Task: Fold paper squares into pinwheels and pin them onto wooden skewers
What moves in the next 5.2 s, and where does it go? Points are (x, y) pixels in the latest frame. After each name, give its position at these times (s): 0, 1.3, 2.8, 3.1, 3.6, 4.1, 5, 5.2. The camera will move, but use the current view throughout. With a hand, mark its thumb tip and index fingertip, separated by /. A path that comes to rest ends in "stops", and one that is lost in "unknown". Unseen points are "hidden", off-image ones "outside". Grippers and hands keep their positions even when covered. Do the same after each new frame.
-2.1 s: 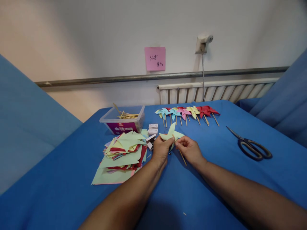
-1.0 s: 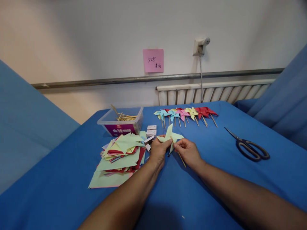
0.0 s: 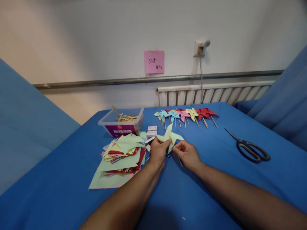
light green paper pinwheel on a wooden skewer: (170, 137) (175, 134) (174, 141) stops
left hand: (173, 139)/(168, 137) (169, 136)/(169, 137) (174, 139)/(174, 139) stops
right hand: (171, 148)/(176, 150) (174, 144)/(175, 147) (175, 144)/(176, 139) (175, 144)/(176, 140) (181, 137)/(179, 140) (184, 135)/(181, 138) (182, 138)/(180, 135) (182, 137)/(182, 141)

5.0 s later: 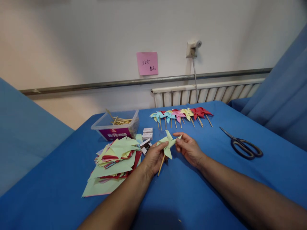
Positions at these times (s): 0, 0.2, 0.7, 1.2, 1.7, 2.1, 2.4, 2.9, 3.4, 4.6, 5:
light green paper pinwheel on a wooden skewer: (169, 143) (169, 144) (170, 143) (170, 144) (170, 144) (170, 143) (173, 148) (177, 152) (178, 153) (178, 155) (178, 157)
left hand: (170, 143)/(170, 142) (171, 144)/(170, 142) (170, 143)/(169, 142) (171, 143)/(170, 142) (170, 143)/(170, 142) (170, 143)/(170, 141) (175, 147)/(174, 142) (179, 152)/(177, 147) (178, 152)/(176, 150) (179, 155)/(180, 150) (179, 156)/(178, 150)
right hand: (177, 140)/(174, 137) (177, 139)/(177, 142) (177, 138)/(178, 142) (176, 138)/(176, 140) (179, 138)/(176, 137) (179, 135)/(175, 139) (179, 136)/(175, 141) (179, 143)/(175, 144) (178, 139)/(175, 145) (179, 137)/(178, 143) (180, 133)/(178, 140)

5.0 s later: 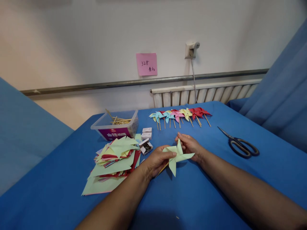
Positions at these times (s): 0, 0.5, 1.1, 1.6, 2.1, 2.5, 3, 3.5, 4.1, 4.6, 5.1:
light green paper pinwheel on a wooden skewer: (177, 156) (168, 142) (172, 143) (173, 142) (173, 142) (174, 144) (173, 146) (173, 148) (171, 147) (166, 144) (166, 145)
left hand: (177, 155)/(176, 150) (168, 142)/(164, 140) (173, 147)/(171, 145) (173, 146)/(172, 146) (167, 140)/(168, 144) (169, 142)/(168, 146) (171, 142)/(170, 145) (174, 145)/(169, 146) (171, 146)/(166, 144) (165, 143)/(160, 143) (165, 143)/(161, 144)
right hand: (178, 133)/(176, 140) (175, 139)/(171, 141) (171, 142)/(174, 142) (173, 140)/(175, 140) (173, 141)/(175, 141) (173, 143)/(174, 143) (171, 144)/(174, 145) (171, 142)/(173, 146) (171, 142)/(172, 143) (167, 151)/(170, 145) (166, 152)/(171, 149)

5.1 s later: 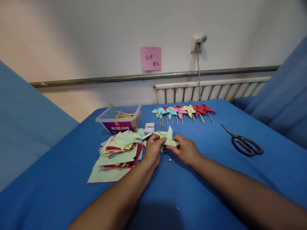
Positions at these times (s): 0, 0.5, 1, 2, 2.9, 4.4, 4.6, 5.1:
right hand: (168, 147)/(173, 144) (170, 144)/(173, 145) (169, 146)/(172, 144) (172, 137)/(176, 144) (172, 140)/(175, 147) (173, 139)/(173, 137) (171, 141)/(172, 141) (168, 147)/(171, 145)

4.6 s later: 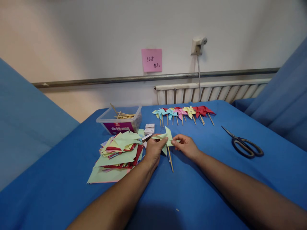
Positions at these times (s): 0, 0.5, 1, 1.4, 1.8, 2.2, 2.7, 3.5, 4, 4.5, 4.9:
light green paper pinwheel on a wooden skewer: (168, 139) (169, 140) (168, 140) (169, 140) (169, 141) (169, 140) (168, 140) (167, 140) (174, 145) stops
left hand: (169, 138)/(165, 136) (170, 138)/(167, 136) (169, 138)/(167, 135) (169, 138)/(167, 136) (169, 139)/(166, 138) (169, 139)/(166, 138) (169, 138)/(168, 137) (169, 137)/(167, 137) (176, 143)/(173, 140) (177, 144)/(176, 143) (177, 143)/(178, 141)
right hand: (171, 142)/(172, 142) (168, 148)/(171, 146) (170, 143)/(172, 143) (168, 149)/(172, 135) (169, 146)/(172, 134) (170, 143)/(172, 137) (171, 142)/(174, 146) (177, 133)/(177, 137) (177, 138)/(174, 138) (178, 137)/(179, 141) (180, 136)/(177, 137)

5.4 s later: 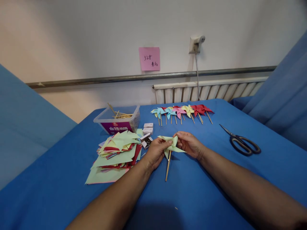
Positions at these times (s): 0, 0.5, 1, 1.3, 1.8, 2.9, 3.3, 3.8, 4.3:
light green paper pinwheel on a wooden skewer: (173, 144) (172, 144) (173, 145) (172, 143) (163, 138) (165, 134) (164, 135) (161, 133) (159, 133)
left hand: (174, 141)/(175, 138) (175, 141)/(176, 139) (175, 142)/(174, 139) (173, 141)/(172, 138) (162, 134)/(159, 136) (164, 134)/(161, 135) (165, 133)/(162, 132) (162, 132)/(160, 130) (161, 131)/(158, 128)
right hand: (177, 134)/(175, 137) (177, 132)/(175, 138) (179, 131)/(179, 136) (180, 127)/(175, 136) (164, 150)/(167, 145) (166, 146)/(167, 150) (164, 150)/(166, 153) stops

